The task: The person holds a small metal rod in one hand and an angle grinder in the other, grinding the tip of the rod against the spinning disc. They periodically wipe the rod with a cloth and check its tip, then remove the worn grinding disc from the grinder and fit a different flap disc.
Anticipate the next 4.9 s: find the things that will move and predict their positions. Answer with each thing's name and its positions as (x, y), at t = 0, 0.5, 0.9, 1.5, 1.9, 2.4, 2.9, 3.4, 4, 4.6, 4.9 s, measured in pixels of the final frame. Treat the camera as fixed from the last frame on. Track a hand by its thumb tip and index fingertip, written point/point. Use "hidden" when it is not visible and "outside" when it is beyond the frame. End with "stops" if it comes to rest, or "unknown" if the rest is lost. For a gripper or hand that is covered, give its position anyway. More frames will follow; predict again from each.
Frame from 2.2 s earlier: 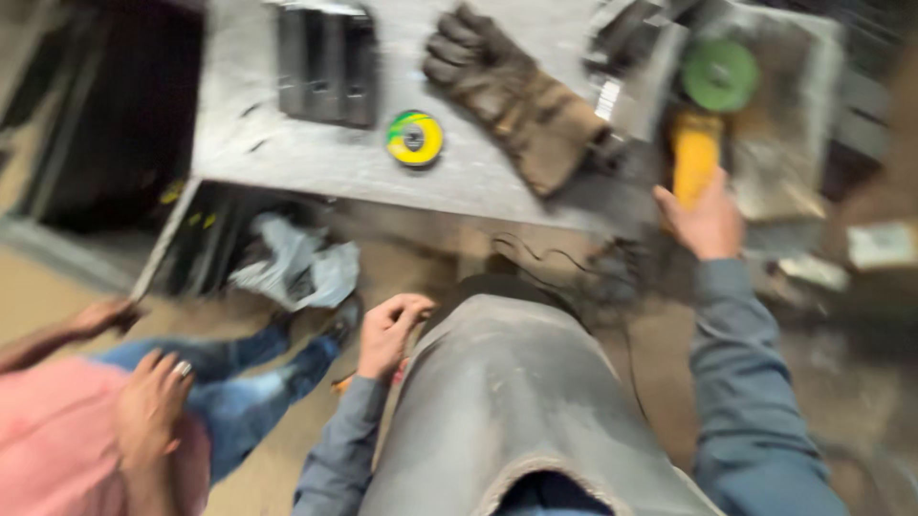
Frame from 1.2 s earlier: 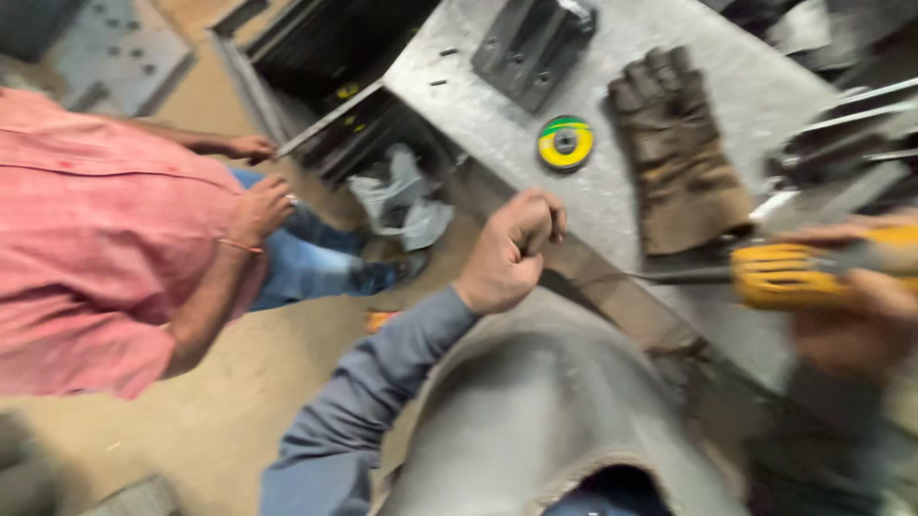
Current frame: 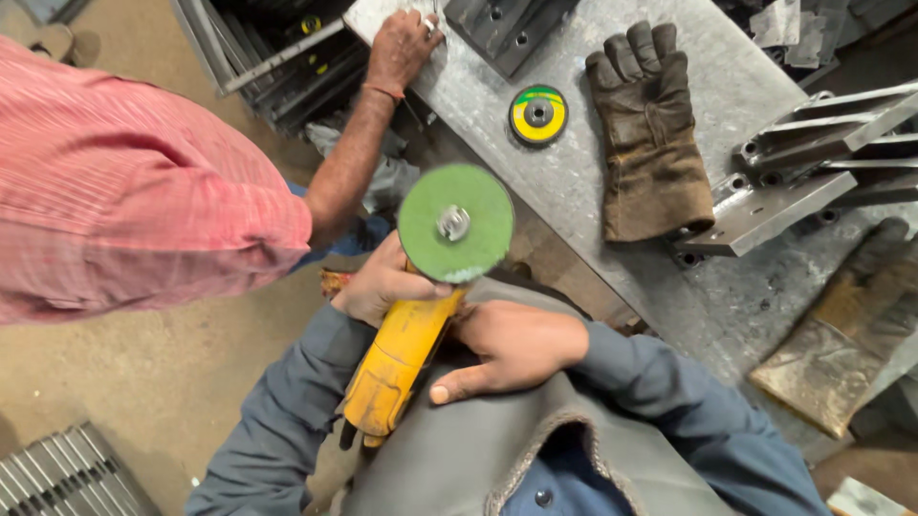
yellow angle grinder: (404, 341) (454, 353) (441, 354) (402, 356) (376, 367) (353, 355) (353, 357) (351, 356) (362, 347) (308, 351) (272, 355)
green grinding disc: (455, 222) (530, 260) (515, 255) (477, 264) (461, 288) (446, 266) (455, 267) (452, 263) (452, 249) (196, 144) (157, 179)
small metal lock nut: (453, 222) hidden hidden hidden hidden (460, 271) (427, 265) (423, 261) hidden hidden hidden
left hand: (439, 296)/(469, 233) (514, 307)/(548, 255) (501, 300)/(536, 248) (460, 309)/(495, 262) (434, 340)/(479, 279) (416, 325)/(441, 278) (415, 325)/(438, 276) (414, 322)/(436, 272) (415, 307)/(444, 258) (320, 306)/(339, 256) (269, 310)/(291, 261)
right hand: (442, 399)/(429, 342) (499, 328)/(513, 228) (480, 290)/(491, 204) (444, 280)/(431, 222) (443, 321)/(408, 292) (464, 296)/(469, 264) (444, 268)/(439, 238) (442, 276)/(426, 236) (486, 239)/(486, 241) (231, 131)/(242, 137) (186, 167)/(200, 169)

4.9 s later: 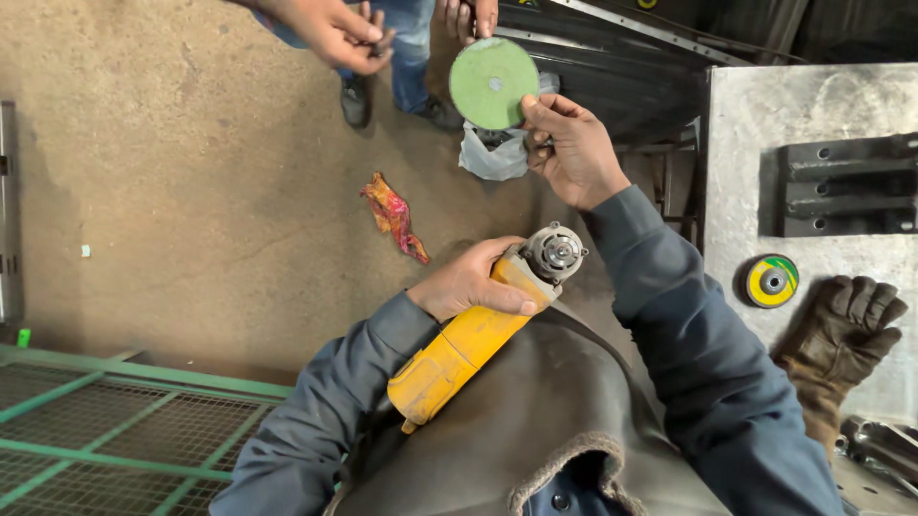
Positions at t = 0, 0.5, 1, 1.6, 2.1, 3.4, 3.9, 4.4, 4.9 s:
yellow angle grinder: (478, 333) (444, 314) (425, 301) (369, 351) (380, 338) (600, 366) (582, 440) (566, 452) (572, 428)
green grinding disc: (493, 83) (471, 53) (421, 32) (395, 63) (399, 52) hidden hidden hidden hidden
flap disc with yellow-green label: (772, 281) (772, 281) (772, 281) (772, 281) (772, 281) (775, 293) (767, 391) (812, 450) (800, 435)
left hand: (530, 307)/(549, 263) (496, 289)/(522, 250) (474, 279)/(508, 220) (386, 300)/(413, 249) (403, 289)/(432, 247) (659, 373)/(664, 339) (634, 423)/(632, 370) (601, 428)/(596, 380) (613, 412)/(613, 356)
right hand: (530, 100)/(537, 112) (499, 72)/(506, 80) (446, 30)/(457, 39) (392, 54)/(405, 58) (405, 26)/(417, 24) (786, 300)/(796, 293) (815, 371)/(784, 370) (824, 452)/(783, 452) (806, 433)/(759, 417)

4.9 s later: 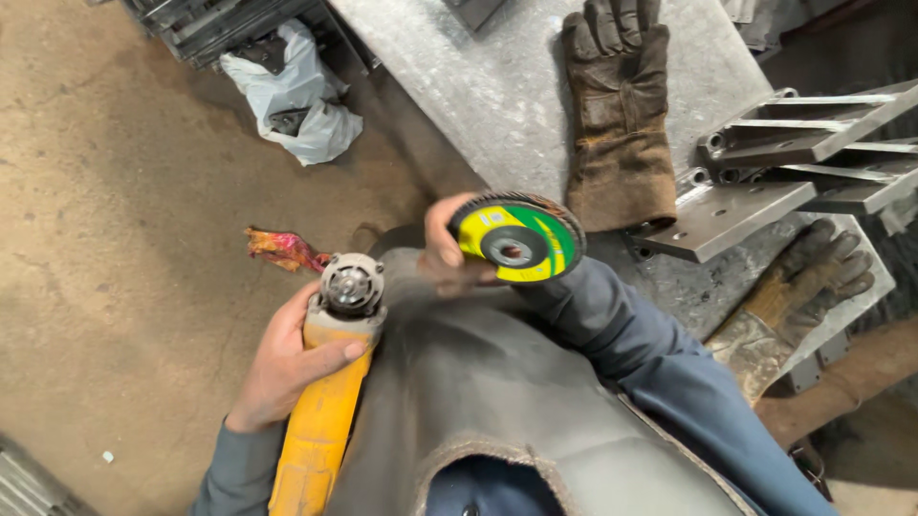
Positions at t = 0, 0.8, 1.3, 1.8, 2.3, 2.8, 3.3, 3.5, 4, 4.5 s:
yellow angle grinder: (327, 394) (279, 400) (276, 395) stops
flap disc with yellow-green label: (515, 239) (277, 283) (249, 274) (268, 267) (277, 271) (277, 270) stops
small metal lock nut: hidden hidden hidden (377, 191) (280, 268) (295, 265) (296, 271) (296, 274) (289, 273) (288, 272)
left hand: (359, 349)/(359, 285) (340, 340)/(332, 260) (328, 336)/(319, 251) (326, 334)/(311, 254) (330, 337)/(323, 258) stops
right hand: (484, 246)/(449, 260) (353, 232)/(356, 216) (335, 220)/(335, 204) (394, 207)/(372, 180) (303, 274)/(280, 256) (346, 258)/(300, 260) (339, 262)/(290, 265) (329, 266)/(284, 270) (294, 248)/(301, 231) (331, 263)/(288, 266)

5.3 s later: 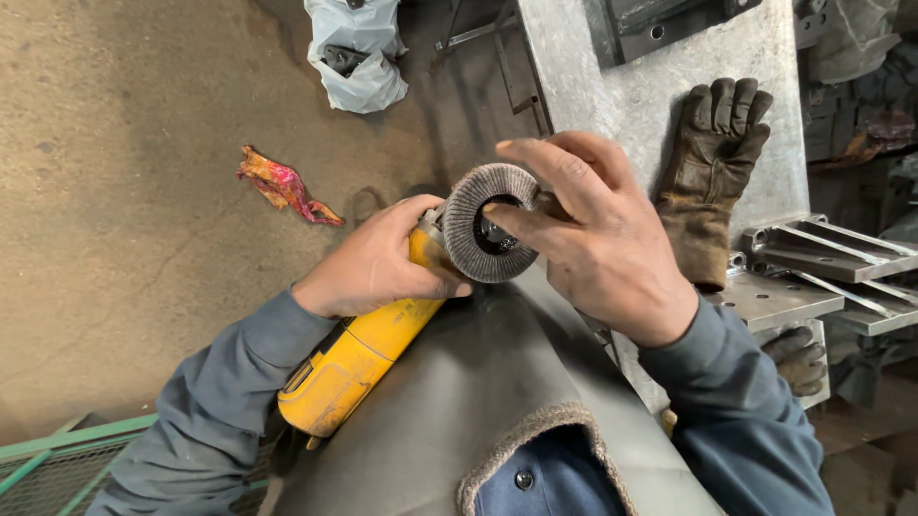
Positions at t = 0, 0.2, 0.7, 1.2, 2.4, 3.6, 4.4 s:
yellow angle grinder: (376, 330) (374, 329) (376, 329) (408, 301) (361, 249) (596, 177) (620, 192)
flap disc with yellow-green label: (493, 224) (494, 222) (494, 230) (491, 226) (441, 166) (675, 97) (662, 108)
small metal lock nut: (496, 226) (494, 222) (498, 233) hidden hidden (673, 96) (662, 107)
left hand: (462, 293)/(461, 213) (458, 294)/(463, 218) (458, 301)/(472, 224) (474, 274)/(481, 209) (408, 229)/(420, 162) (533, 167)/(548, 145) (446, 206)/(417, 185)
right hand: (558, 239)/(508, 219) (539, 241)/(508, 237) (539, 242)/(506, 213) (454, 225)/(434, 164) (376, 209)/(331, 144) (540, 204)/(576, 197) (646, 266)/(656, 274)

